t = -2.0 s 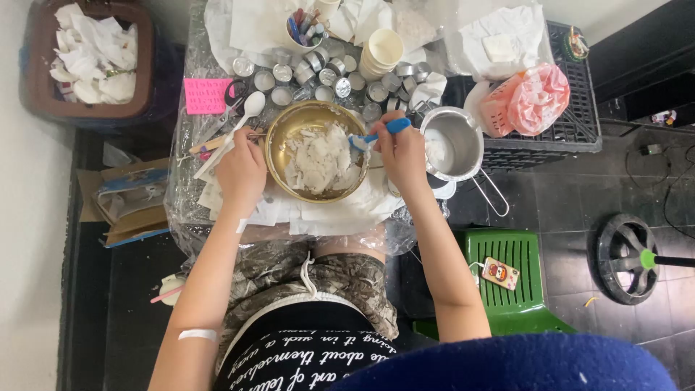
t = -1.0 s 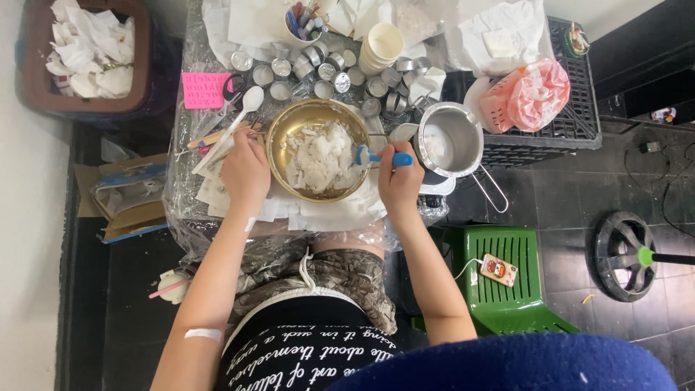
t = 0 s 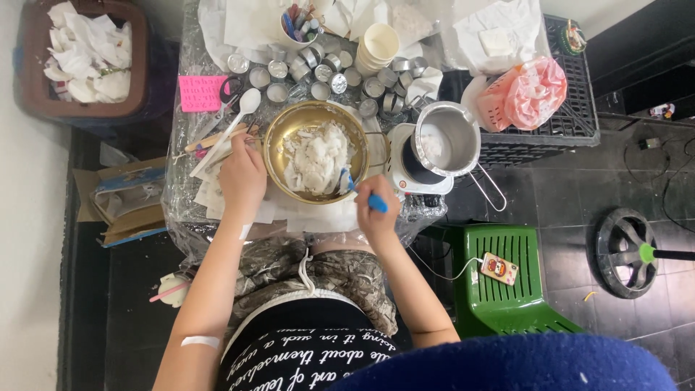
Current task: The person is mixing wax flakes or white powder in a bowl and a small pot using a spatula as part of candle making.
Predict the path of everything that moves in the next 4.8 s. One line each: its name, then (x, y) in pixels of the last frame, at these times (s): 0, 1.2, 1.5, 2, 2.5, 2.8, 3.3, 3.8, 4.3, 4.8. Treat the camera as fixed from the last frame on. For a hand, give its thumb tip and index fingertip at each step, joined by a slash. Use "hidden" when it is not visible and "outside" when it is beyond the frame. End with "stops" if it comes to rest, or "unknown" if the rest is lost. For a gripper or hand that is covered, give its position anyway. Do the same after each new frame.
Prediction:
blue silicone spatula: (362, 192) (329, 173) (358, 156) (397, 164) (531, 142) (524, 139) (495, 139) (502, 132) (508, 132) (518, 138)
left hand: (250, 147)/(248, 137) (255, 171)/(247, 156) (256, 171)/(246, 155) (272, 182)/(249, 169) (365, 97)/(357, 89) (447, 219)/(431, 213) (466, 197)/(466, 208) (439, 201)/(442, 203) (432, 200)/(432, 204) (424, 196)/(422, 198)
right hand: (362, 184)/(361, 191) (322, 154)/(327, 158) (372, 137)/(367, 141) (431, 156)/(426, 157) (561, 136)/(559, 138) (550, 130)/(544, 132) (503, 130)/(503, 130) (511, 121)/(512, 124) (536, 115)/(526, 120) (545, 125)/(542, 129)

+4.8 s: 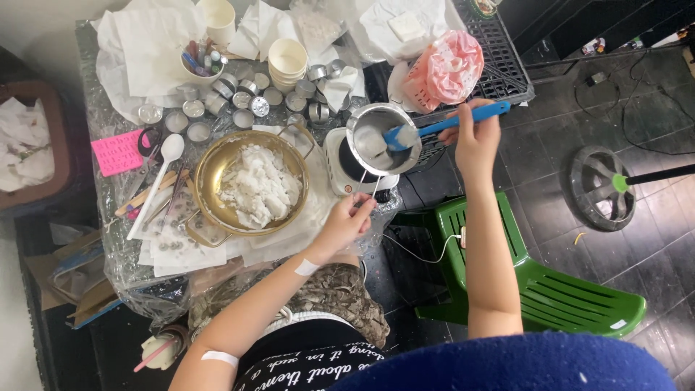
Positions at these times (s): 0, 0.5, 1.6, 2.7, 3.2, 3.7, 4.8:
blue silicone spatula: (445, 124) (423, 108) (426, 113) (405, 103) (401, 110) (390, 117) (395, 115)
left hand: (373, 203)/(373, 205) (348, 193)/(340, 172) (348, 189)/(337, 170) (341, 187)/(334, 163) stops
right hand: (466, 105)/(464, 109) (437, 91)/(441, 95) (441, 97)/(440, 96) (420, 85)/(415, 85) (414, 92)/(411, 95) (395, 105)/(393, 111) (408, 93)/(406, 106)

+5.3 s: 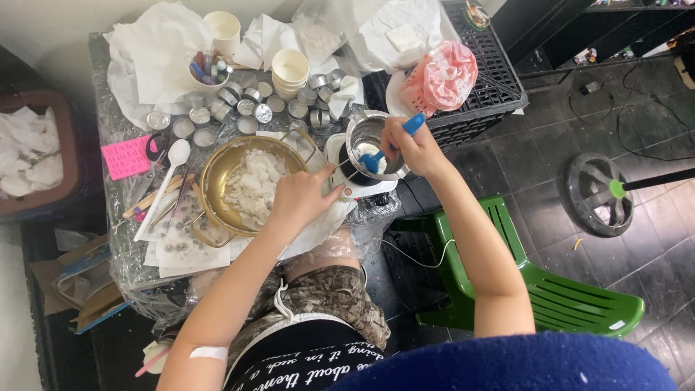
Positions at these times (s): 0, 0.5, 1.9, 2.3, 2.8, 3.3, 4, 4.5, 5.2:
blue silicone spatula: (391, 143) (412, 140) (384, 137) (407, 123) (412, 157) (409, 146) (398, 151) (414, 163) (429, 166)
left hand: (342, 189)/(332, 167) (342, 190)/(331, 167) (344, 190)/(332, 168) (344, 190)/(332, 169) (346, 192)/(331, 171) (345, 191)/(332, 172) (344, 191)/(330, 170) (352, 178)/(323, 176) (348, 176)/(320, 180)
right hand: (392, 123)/(400, 144) (424, 117)/(420, 137) (388, 119)/(382, 138) (421, 104)/(411, 115) (427, 141)/(416, 151) (421, 135)/(415, 138) (416, 154)/(407, 153) (426, 172)/(424, 170) (457, 175)/(451, 174)

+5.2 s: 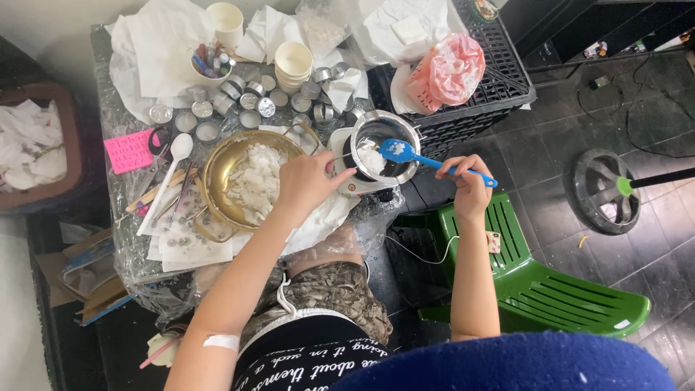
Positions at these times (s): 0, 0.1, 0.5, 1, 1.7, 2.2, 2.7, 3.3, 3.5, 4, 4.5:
blue silicone spatula: (437, 164) (439, 165) (451, 168) (453, 152) (438, 161) (431, 149) (433, 160) (426, 171) (407, 166) (409, 166) (433, 166)
left hand: (354, 172)/(325, 175) (355, 173)/(326, 175) (351, 173)/(322, 175) (352, 176)/(323, 178) (352, 178)/(324, 182) (354, 187)/(332, 184) (353, 186)/(337, 184) (354, 185)/(335, 185) (357, 187)/(337, 186) (349, 182)/(334, 167) (344, 176)/(331, 158)
right hand: (464, 174)/(459, 172) (468, 173)/(462, 173) (493, 171)/(483, 174) (499, 149)/(475, 149) (463, 154)/(448, 159) (457, 139)/(444, 144) (456, 168)/(458, 156) (450, 169)/(442, 174) (432, 165)/(423, 172) (432, 160)/(426, 165) (475, 156)/(463, 160)

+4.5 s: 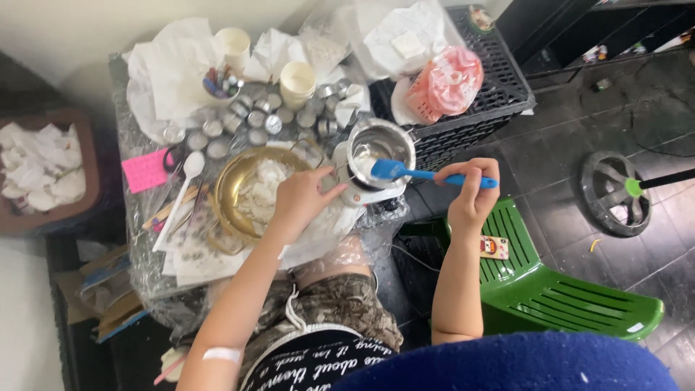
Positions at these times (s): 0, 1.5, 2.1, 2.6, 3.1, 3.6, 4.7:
blue silicone spatula: (432, 176) (421, 178) (433, 167) (427, 173) (418, 183) (406, 165) (414, 181)
left hand: (346, 189)/(333, 172) (349, 189)/(335, 178) (349, 191)/(334, 175) (350, 192)/(336, 177) stops
right hand: (472, 165)/(462, 169) (442, 162)/(428, 173) (470, 164)/(463, 165) (450, 177)/(445, 173) (446, 180)/(437, 182) (432, 171)/(429, 167) (442, 183)/(439, 180)

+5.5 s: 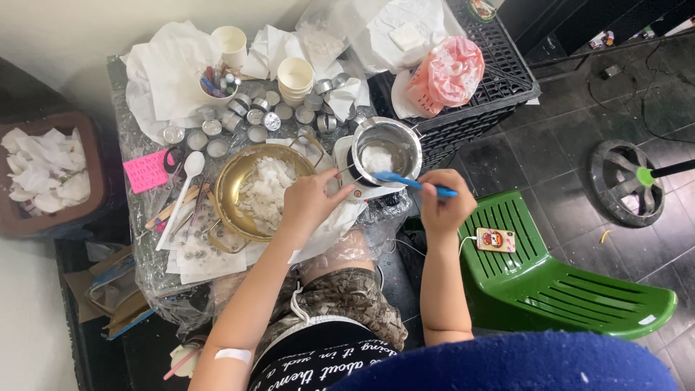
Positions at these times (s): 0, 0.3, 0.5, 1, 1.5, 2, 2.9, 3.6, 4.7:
blue silicone spatula: (415, 184) (412, 167) (422, 161) (428, 179) (403, 175) (423, 163) (425, 170) (429, 169) (283, 213)
left hand: (354, 189)/(339, 181) (355, 189)/(339, 185) (354, 188)/(341, 181) (354, 190)/(339, 182) (354, 190)/(339, 184) (353, 190)/(339, 182) (335, 150)/(331, 126) (336, 130)/(341, 110) (230, 247)/(206, 228)
right hand: (428, 179)/(435, 179) (422, 158)/(427, 161) (444, 156)/(445, 155) (454, 169)/(445, 172) (433, 170)/(427, 170) (449, 159)/(444, 157) (451, 175)/(448, 173) (454, 171)/(447, 168) (297, 225)/(305, 231)

